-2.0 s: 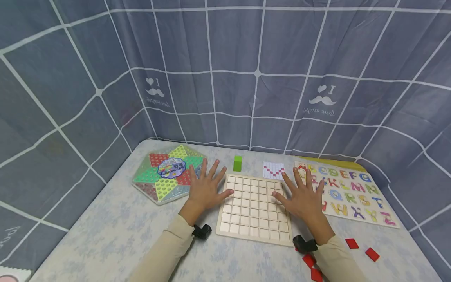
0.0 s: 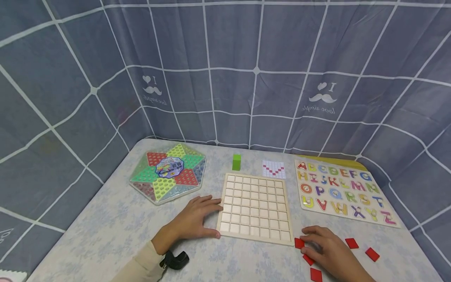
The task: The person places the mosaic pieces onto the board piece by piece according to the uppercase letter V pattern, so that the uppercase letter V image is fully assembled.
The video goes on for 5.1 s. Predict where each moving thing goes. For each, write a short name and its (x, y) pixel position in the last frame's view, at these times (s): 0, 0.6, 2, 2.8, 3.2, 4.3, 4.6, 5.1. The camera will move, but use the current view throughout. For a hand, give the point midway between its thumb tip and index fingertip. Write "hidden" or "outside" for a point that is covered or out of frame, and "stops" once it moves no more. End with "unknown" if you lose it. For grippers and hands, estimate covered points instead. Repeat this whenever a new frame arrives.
red square mosaic tile: (300, 244) (300, 242) (230, 191) stops
right hand: (298, 247) (299, 245) (229, 193) (228, 194) (228, 194) (328, 224) (349, 237) (353, 244)

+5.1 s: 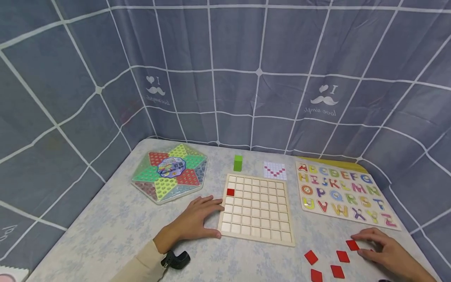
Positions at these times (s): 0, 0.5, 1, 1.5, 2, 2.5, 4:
red square mosaic tile: (352, 245) (352, 244) (339, 231) (289, 192) (240, 195) (238, 202) (239, 202)
right hand: (353, 246) (353, 246) (339, 233) (288, 195) (241, 197) (239, 204) (239, 204)

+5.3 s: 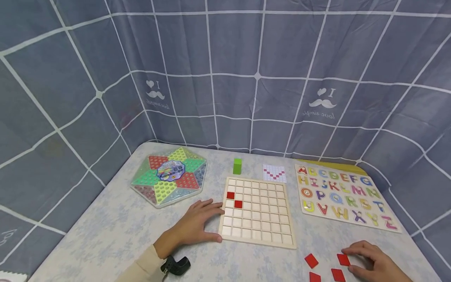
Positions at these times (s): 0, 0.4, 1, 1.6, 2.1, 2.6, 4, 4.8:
red square mosaic tile: (343, 259) (343, 259) (339, 254) (295, 211) (250, 208) (247, 213) stops
right hand: (341, 259) (344, 262) (337, 257) (293, 214) (250, 210) (246, 216) (248, 214) (359, 244)

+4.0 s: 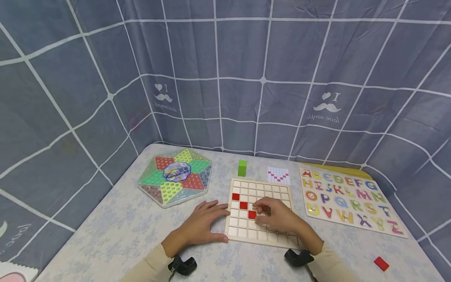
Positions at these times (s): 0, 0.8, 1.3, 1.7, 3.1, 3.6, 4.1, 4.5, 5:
red square mosaic tile: (381, 263) (381, 263) (381, 263) (380, 262) (315, 228) (264, 220) (261, 224) stops
right hand: (253, 215) (364, 247) (375, 263) (377, 264) (311, 231) (262, 222) (259, 228) stops

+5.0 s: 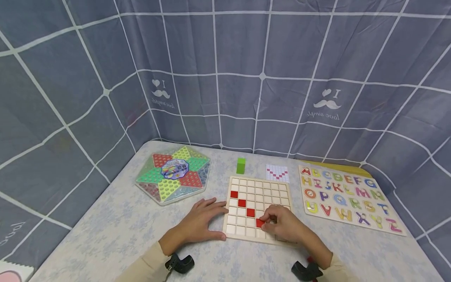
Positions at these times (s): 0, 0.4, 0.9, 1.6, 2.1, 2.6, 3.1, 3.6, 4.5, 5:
red square mosaic tile: (310, 259) (310, 259) (310, 259) (310, 259) (314, 262) (314, 259) (314, 259) (304, 229) (268, 215) (269, 215)
right hand: (259, 227) (259, 226) (277, 219) (317, 261) (313, 261) (313, 260) (314, 259) (303, 232) (267, 219) (268, 218)

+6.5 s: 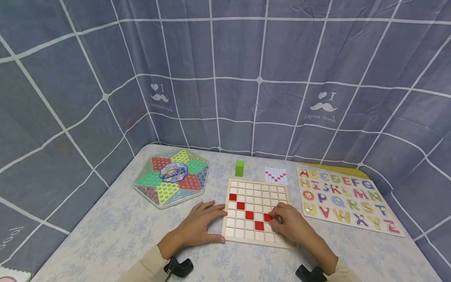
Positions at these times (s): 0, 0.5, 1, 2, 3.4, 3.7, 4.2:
red square mosaic tile: (340, 278) (340, 278) (340, 278) (340, 276) (281, 208) (277, 209) (276, 210)
right hand: (267, 222) (271, 212) (322, 223) (340, 275) (280, 210) (276, 211) (276, 212)

